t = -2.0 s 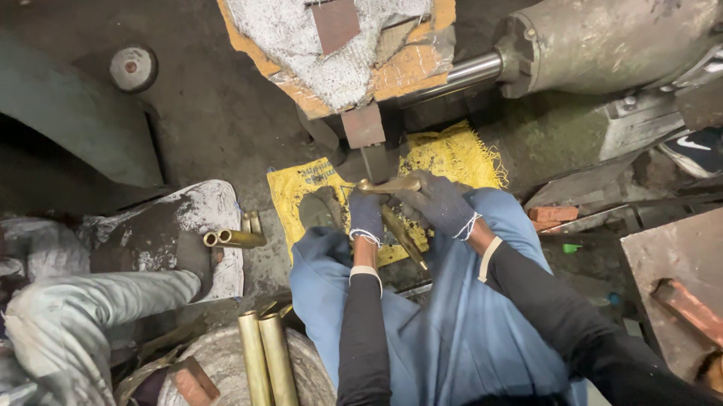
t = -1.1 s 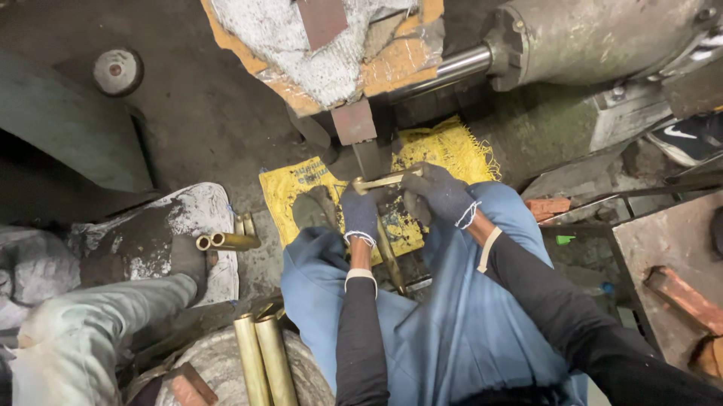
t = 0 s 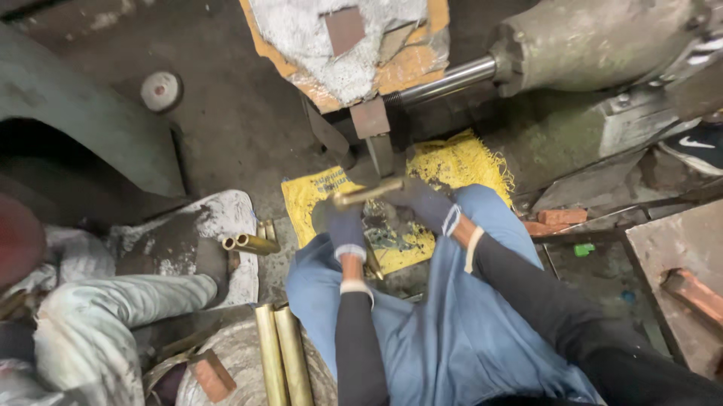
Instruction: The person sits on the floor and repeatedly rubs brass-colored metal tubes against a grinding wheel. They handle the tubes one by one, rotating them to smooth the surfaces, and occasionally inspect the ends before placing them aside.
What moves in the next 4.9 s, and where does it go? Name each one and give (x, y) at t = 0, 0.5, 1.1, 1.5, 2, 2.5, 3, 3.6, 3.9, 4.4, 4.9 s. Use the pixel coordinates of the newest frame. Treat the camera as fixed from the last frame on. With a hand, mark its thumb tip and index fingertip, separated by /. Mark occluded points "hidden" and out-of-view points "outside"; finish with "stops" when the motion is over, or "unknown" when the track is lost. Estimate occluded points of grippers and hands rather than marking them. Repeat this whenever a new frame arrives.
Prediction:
L-shaped brass tube with spout: (368, 193) (418, 300) (376, 202) (382, 192) (370, 197) (365, 197) (382, 189) (452, 292) (455, 327) (394, 212) (380, 191)
left hand: (359, 202)/(355, 201) (409, 310)/(402, 302) (375, 215)/(362, 206) (383, 202)/(371, 197) (376, 204)/(357, 202) (373, 205)/(357, 209) (388, 191)/(373, 194) (479, 349)/(436, 296) (416, 355)/(395, 294) (393, 239)/(381, 223) (383, 202)/(378, 194)
right hand: (386, 189)/(386, 204) (445, 281)/(420, 255) (395, 190)/(381, 195) (392, 185)/(384, 190) (388, 205)/(384, 192) (381, 199)/(382, 187) (395, 190)/(390, 185) (467, 320)/(457, 290) (467, 350)/(448, 317) (399, 213)/(399, 194) (386, 200)/(384, 193)

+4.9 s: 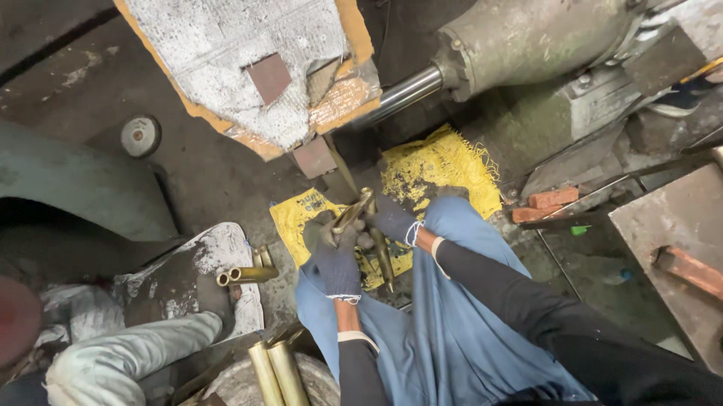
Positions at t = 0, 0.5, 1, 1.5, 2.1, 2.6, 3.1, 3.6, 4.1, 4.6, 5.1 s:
L-shaped brass tube with spout: (354, 211) (353, 207) (357, 206) (381, 206) (409, 295) (379, 211) (373, 196) (356, 206) (384, 191) (369, 198) (395, 202)
left hand: (351, 226)/(348, 217) (344, 217)/(344, 215) (346, 215)/(341, 212) (352, 221)/(358, 214) (371, 299)/(366, 269) (353, 219)/(361, 204) (354, 204)/(359, 194) (339, 219)/(333, 205) (361, 201)/(363, 200) (346, 204)/(350, 201) (230, 275)/(225, 275)
right hand: (364, 217)/(362, 209) (363, 212)/(365, 202) (364, 209)/(365, 200) (394, 221)/(400, 200) (418, 313)/(418, 290) (387, 226)/(393, 209) (379, 205)/(385, 190) (367, 215)/(375, 208) (395, 199)/(393, 190) (374, 204)/(375, 204) (394, 206)/(397, 191)

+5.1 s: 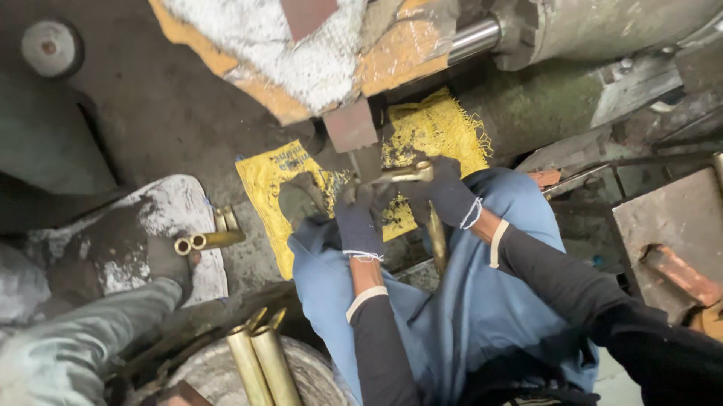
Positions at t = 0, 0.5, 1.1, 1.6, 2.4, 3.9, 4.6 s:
L-shaped brass tube with spout: (401, 176) (361, 178) (418, 367) outside (435, 256) (338, 191) (396, 220)
left hand: (191, 247)/(184, 247) (197, 248)/(193, 251) (364, 360)/(390, 306) outside/(449, 361) (441, 297)/(433, 280) (356, 186)/(360, 185) (455, 266)/(439, 254)
right hand: (408, 185)/(412, 167) (377, 186)/(379, 185) outside/(416, 358) outside (654, 261)/(689, 238) (392, 215)/(383, 207) (421, 239)/(410, 224)

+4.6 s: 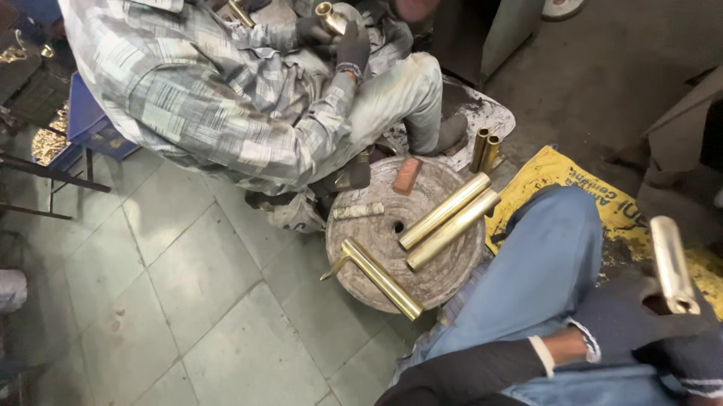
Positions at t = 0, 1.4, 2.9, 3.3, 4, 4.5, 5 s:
L-shaped brass tube with spout: (672, 265) (662, 268) (650, 304) (670, 299) (648, 271) (659, 267) (641, 290)
left hand: (693, 328)/(667, 318) (639, 206)/(652, 241) (631, 227)/(680, 262) (692, 228)/(720, 278) (492, 149)/(485, 147) (484, 152)/(481, 149) (641, 236)/(651, 242)
right hand: (653, 302)/(652, 288) (661, 251)/(664, 252) (594, 341)/(611, 313) (588, 325)/(604, 317) (656, 253)/(674, 252) (654, 255)/(655, 255) (600, 327)/(613, 305)

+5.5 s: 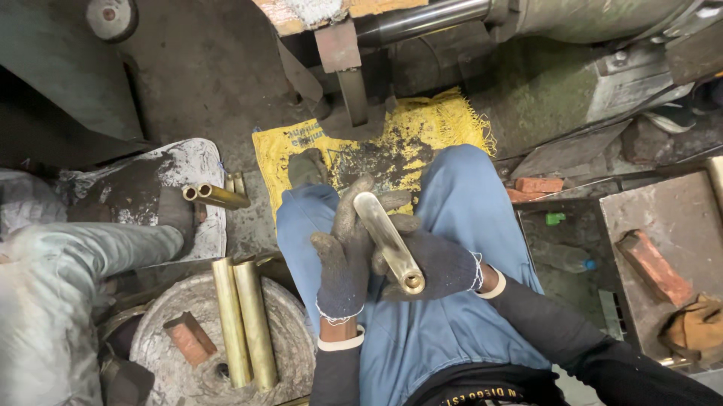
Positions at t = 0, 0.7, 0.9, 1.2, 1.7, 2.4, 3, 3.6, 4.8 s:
L-shaped brass tube with spout: (389, 242) (386, 202) (372, 151) (367, 141) (373, 135) (374, 134) (370, 261) (385, 187) (372, 148)
left hand: (308, 244)/(366, 183) (365, 187)/(363, 165) (363, 130)/(357, 126) (326, 128)/(331, 132) (300, 133)/(292, 139) (297, 138)/(286, 143) (274, 268)/(344, 198) (334, 154)/(394, 156) (344, 126)/(359, 131)
right hand: (389, 297)/(381, 271) (384, 253)/(382, 230) (362, 181)/(365, 164) (356, 164)/(365, 142) (359, 154)/(368, 143) (362, 155)/(363, 150) (381, 320)/(368, 289) (371, 236)/(369, 215) (357, 162)/(361, 156)

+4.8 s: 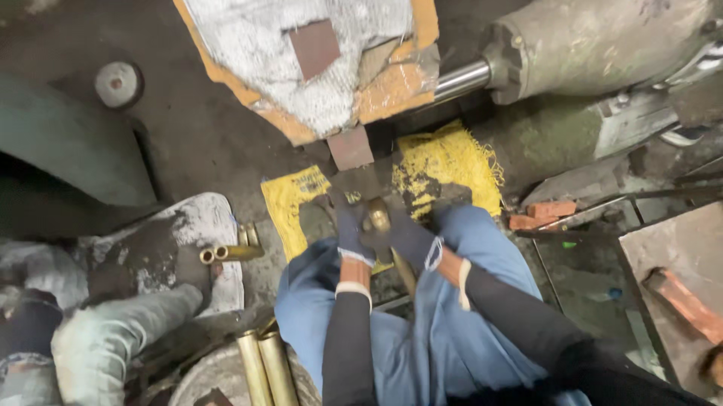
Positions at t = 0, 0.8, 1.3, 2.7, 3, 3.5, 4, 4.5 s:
L-shaped brass tube with spout: (378, 217) (374, 210) (409, 348) (431, 380) (416, 340) (384, 236) (434, 357) (430, 385)
left hand: (348, 192)/(364, 191) (327, 193)/(360, 184) (333, 350)/(386, 301) (309, 377)/(373, 323) (387, 334)/(385, 301) (368, 224)/(377, 214) (401, 371)/(383, 325) (392, 381)/(392, 349)
right hand: (366, 242)/(369, 232) (363, 227)/(367, 222) outside/(406, 382) outside/(430, 404) (422, 391)/(420, 364) (378, 279)/(380, 265) (468, 334)/(459, 312) (450, 355)/(440, 322)

